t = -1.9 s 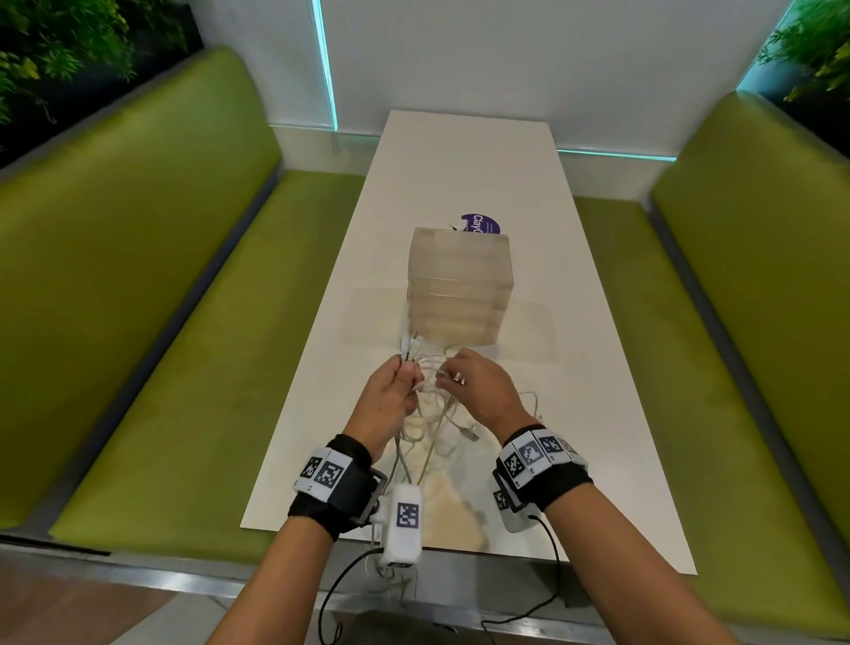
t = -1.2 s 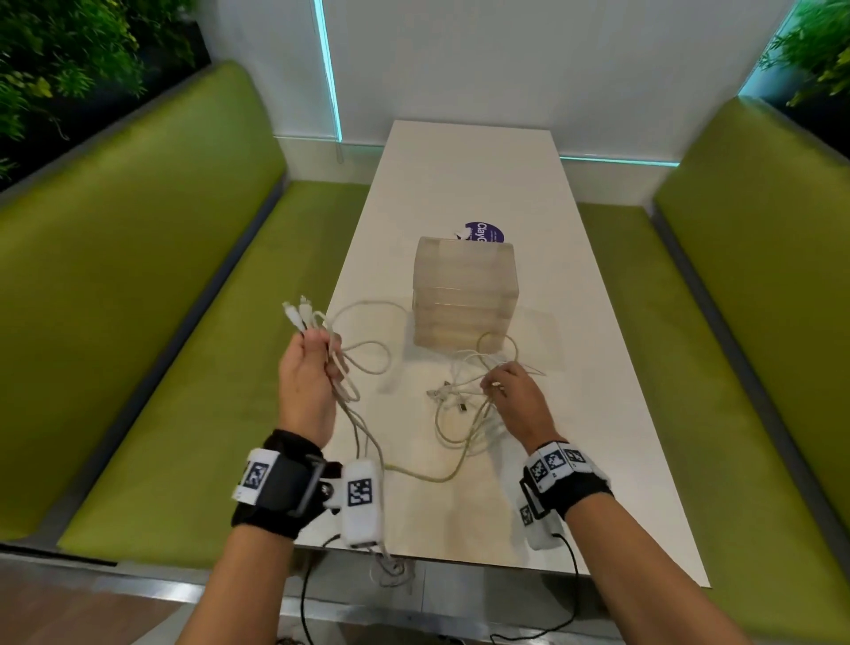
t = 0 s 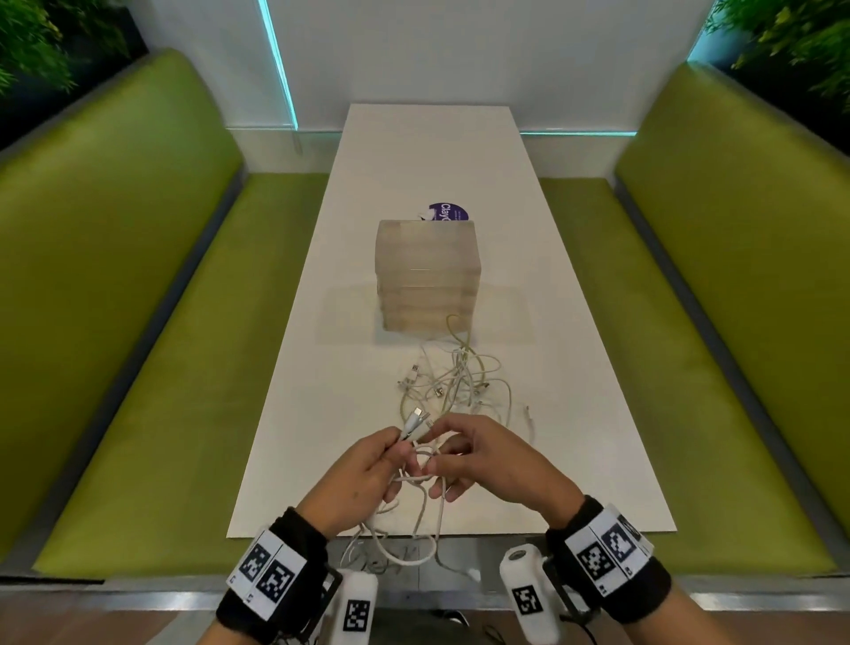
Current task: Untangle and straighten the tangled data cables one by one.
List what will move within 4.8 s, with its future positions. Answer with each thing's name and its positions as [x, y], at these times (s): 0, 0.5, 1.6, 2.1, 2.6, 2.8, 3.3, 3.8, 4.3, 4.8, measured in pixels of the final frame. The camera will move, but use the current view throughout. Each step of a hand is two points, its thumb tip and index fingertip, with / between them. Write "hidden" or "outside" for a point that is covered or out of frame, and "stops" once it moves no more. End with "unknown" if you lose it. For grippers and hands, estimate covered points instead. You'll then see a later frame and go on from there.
bunch of white data cables: [412, 472] [416, 492] [332, 434] [355, 434] [398, 401] [401, 402] [349, 399] [381, 414] [398, 415] [328, 394]
yellowish data cable: [454, 375] [454, 375] [454, 375] [454, 375] [454, 375] [454, 375] [454, 375] [426, 422] [482, 380] [428, 420]
left hand: [409, 441]/[412, 467] [418, 454]/[419, 480] [331, 399]/[346, 420] [358, 400]/[368, 414] [402, 375]/[422, 380] [405, 380]/[426, 374] [335, 363]/[356, 373] [390, 381]/[401, 392] [405, 381]/[426, 392] [309, 347]/[330, 368]
right hand: [426, 463]/[419, 443] [435, 473]/[419, 467] [467, 507]/[467, 507] [526, 389]/[522, 391] [415, 392]/[419, 387] [413, 388]/[411, 383] [422, 409]/[430, 421] [427, 363]/[423, 387] [408, 401]/[407, 424] [443, 383]/[434, 394]

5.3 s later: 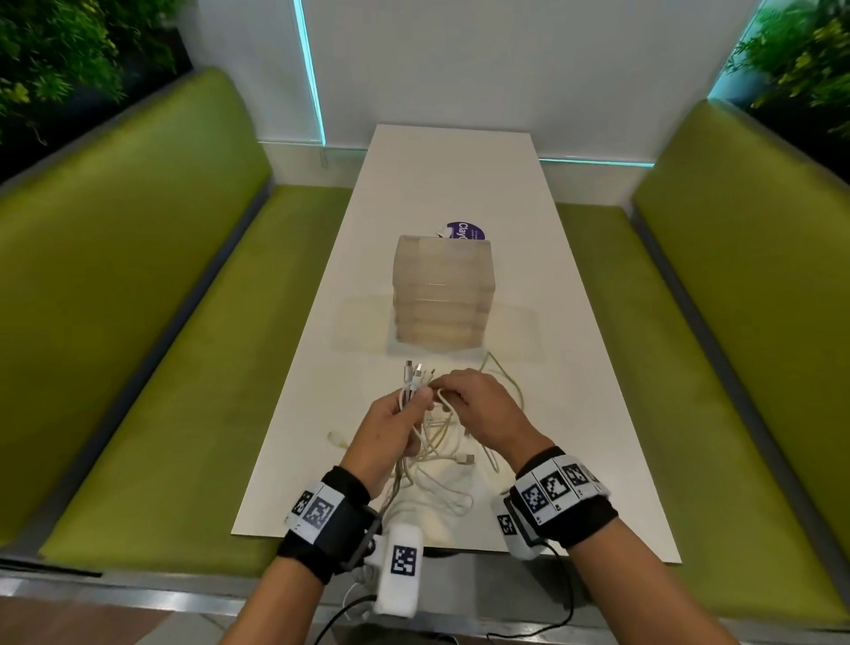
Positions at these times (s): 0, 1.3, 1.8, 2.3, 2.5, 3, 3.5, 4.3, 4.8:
bunch of white data cables: [412, 419] [354, 415] [401, 404] [394, 402] [397, 397] [385, 386] [388, 388] [412, 381] [373, 373]
yellowish data cable: [494, 379] [457, 403] [448, 420] [440, 411] [441, 406] [443, 409] [459, 405] [460, 392] [451, 416]
left hand: [428, 387]/[432, 410] [358, 380]/[350, 406] [420, 377]/[423, 390] [408, 373]/[406, 393] [412, 369]/[414, 388] [396, 353]/[398, 375] [397, 353]/[399, 385] [428, 360]/[429, 369] [386, 343]/[384, 358]
right hand: [442, 391]/[429, 398] [491, 353]/[487, 357] [434, 383]/[424, 376] [457, 379]/[462, 383] [454, 370]/[453, 369] [458, 367]/[449, 368] [461, 378]/[464, 378] [425, 375]/[420, 377] [446, 390]/[446, 392]

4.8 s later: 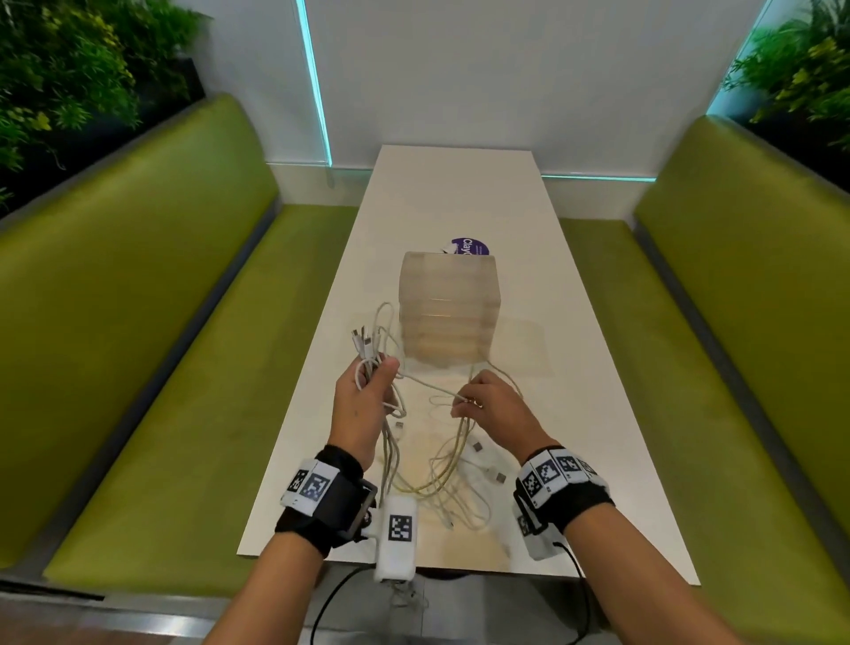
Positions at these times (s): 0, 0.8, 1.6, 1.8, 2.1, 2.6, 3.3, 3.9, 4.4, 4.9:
bunch of white data cables: [380, 388] [440, 414] [419, 439] [426, 453] [392, 450] [376, 459] [371, 458] [392, 432] [390, 419] [403, 419]
yellowish data cable: [460, 432] [464, 413] [477, 372] [484, 375] [486, 389] stops
left hand: [393, 359]/[391, 374] [461, 382]/[456, 405] [442, 435]/[430, 445] [458, 461]/[451, 440] [418, 424]/[417, 406] [390, 425]/[399, 425] [382, 431]/[383, 444] [395, 400]/[407, 415] [389, 386]/[407, 399] [407, 384]/[423, 386]
right hand: [453, 406]/[453, 408] [443, 392]/[450, 401] [440, 417]/[436, 362] [428, 446]/[423, 419] [438, 443]/[442, 460] [414, 584]/[413, 571] [441, 489]/[418, 479] [484, 369]/[473, 369] [545, 255]/[535, 249] [420, 381]/[429, 383]

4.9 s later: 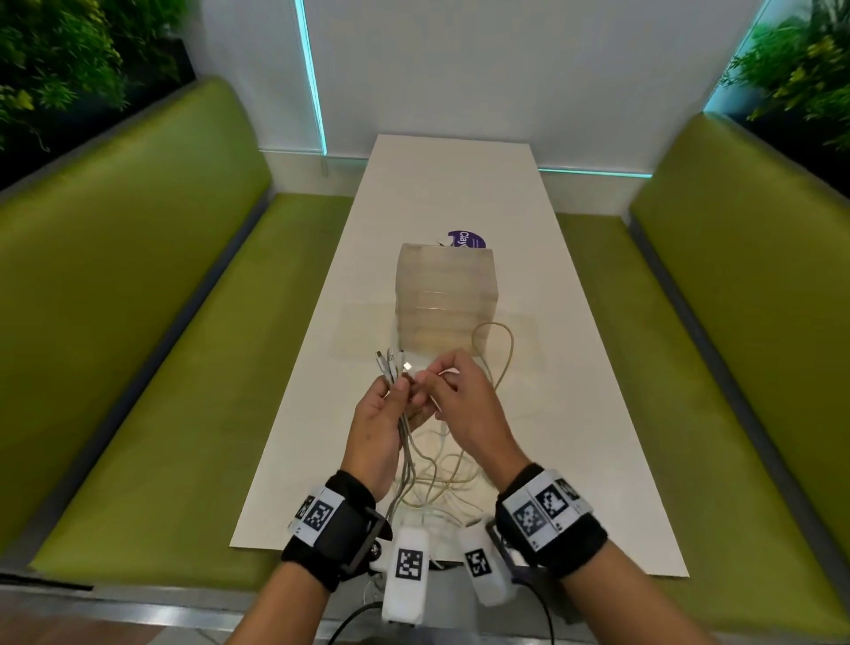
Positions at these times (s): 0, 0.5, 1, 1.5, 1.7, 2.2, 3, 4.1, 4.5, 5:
bunch of white data cables: [400, 412] [373, 399] [349, 394] [383, 416] [395, 412] [387, 419] [388, 467] [356, 464] [369, 466] [372, 466]
left hand: [404, 377]/[421, 379] [372, 365]/[387, 367] [338, 353]/[352, 362] [389, 371]/[397, 384] [406, 371]/[414, 385] [407, 378]/[409, 403] [402, 432]/[393, 461] [367, 416]/[373, 439] [379, 433]/[390, 440] [373, 429]/[384, 435]
right hand: [417, 374]/[426, 377] [413, 411]/[410, 425] [435, 423]/[436, 438] [438, 379]/[428, 399] [417, 396]/[410, 420] [406, 411]/[404, 430] [444, 498]/[438, 459] [444, 513]/[446, 508] [445, 477]/[435, 463] [446, 462]/[441, 454]

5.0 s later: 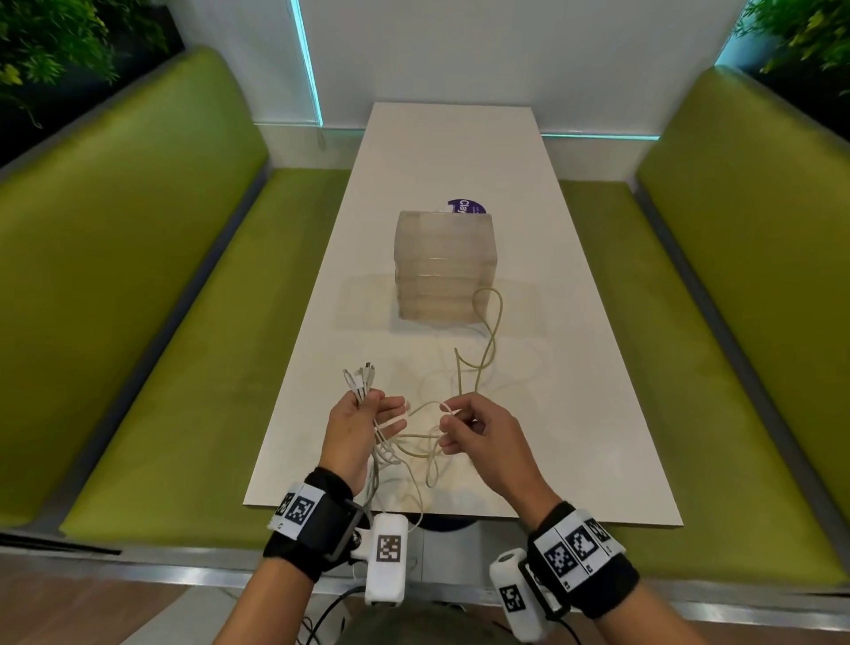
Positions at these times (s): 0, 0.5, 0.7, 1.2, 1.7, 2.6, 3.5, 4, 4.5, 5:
bunch of white data cables: [375, 426] [388, 425] [386, 422] [330, 392] [266, 375] [330, 390] [341, 420] [394, 409] [389, 403] [367, 398]
yellowish data cable: [478, 362] [478, 362] [478, 362] [478, 362] [478, 362] [478, 362] [491, 369] [495, 368] [501, 364] [476, 367]
left hand: [374, 391]/[385, 397] [388, 391]/[407, 393] [384, 385]/[398, 391] [322, 361]/[325, 362] [244, 332]/[251, 336] [320, 348]/[328, 354] [337, 380]/[349, 395] [396, 365]/[418, 373] [388, 366]/[405, 375] [362, 361]/[379, 363]
right hand: [446, 420]/[441, 412] [432, 439]/[420, 431] [425, 443]/[411, 442] [465, 389]/[473, 409] [494, 384]/[506, 395] [444, 559]/[442, 556] [426, 423]/[428, 423] [421, 428]/[411, 422] [416, 430]/[422, 452] [472, 374]/[462, 397]

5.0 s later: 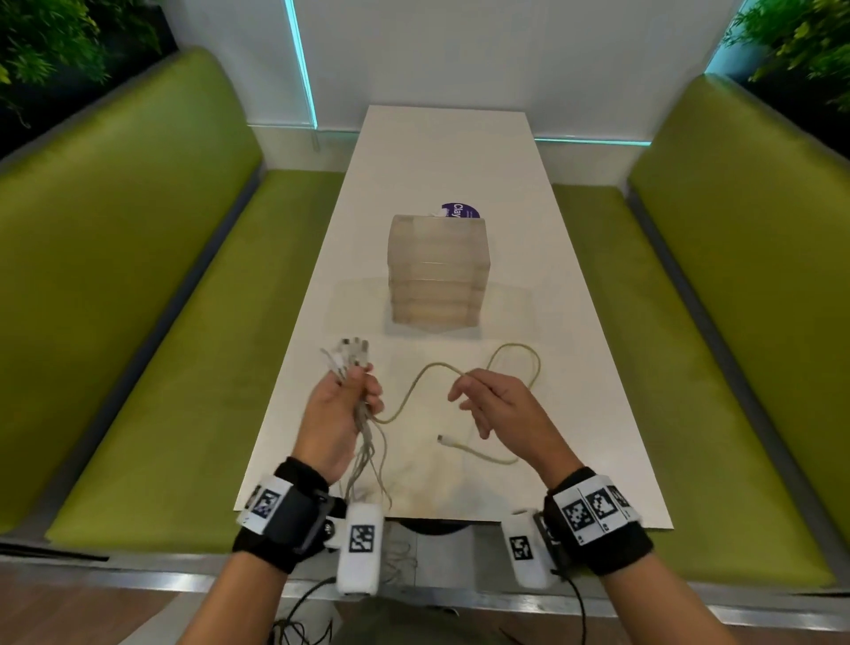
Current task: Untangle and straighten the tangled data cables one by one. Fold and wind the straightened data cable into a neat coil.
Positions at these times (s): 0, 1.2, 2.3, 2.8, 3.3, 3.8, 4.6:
bunch of white data cables: [359, 403] [418, 424] [406, 420] [370, 409] [375, 413] [359, 404] [442, 340]
yellowish data cable: [465, 375] [446, 425] [449, 452] [439, 417] [429, 473] [435, 433] [452, 425]
left hand: [354, 365]/[371, 368] [438, 399]/[447, 411] [424, 394]/[435, 414] [379, 376]/[396, 376] [390, 382]/[406, 390] [368, 369]/[389, 377] [452, 306]/[469, 328]
right hand: [464, 379]/[454, 402] [453, 411]/[453, 437] [430, 423]/[435, 429] [450, 491]/[442, 492] [473, 410]/[462, 386] [454, 420]/[435, 421] [447, 292]/[425, 298]

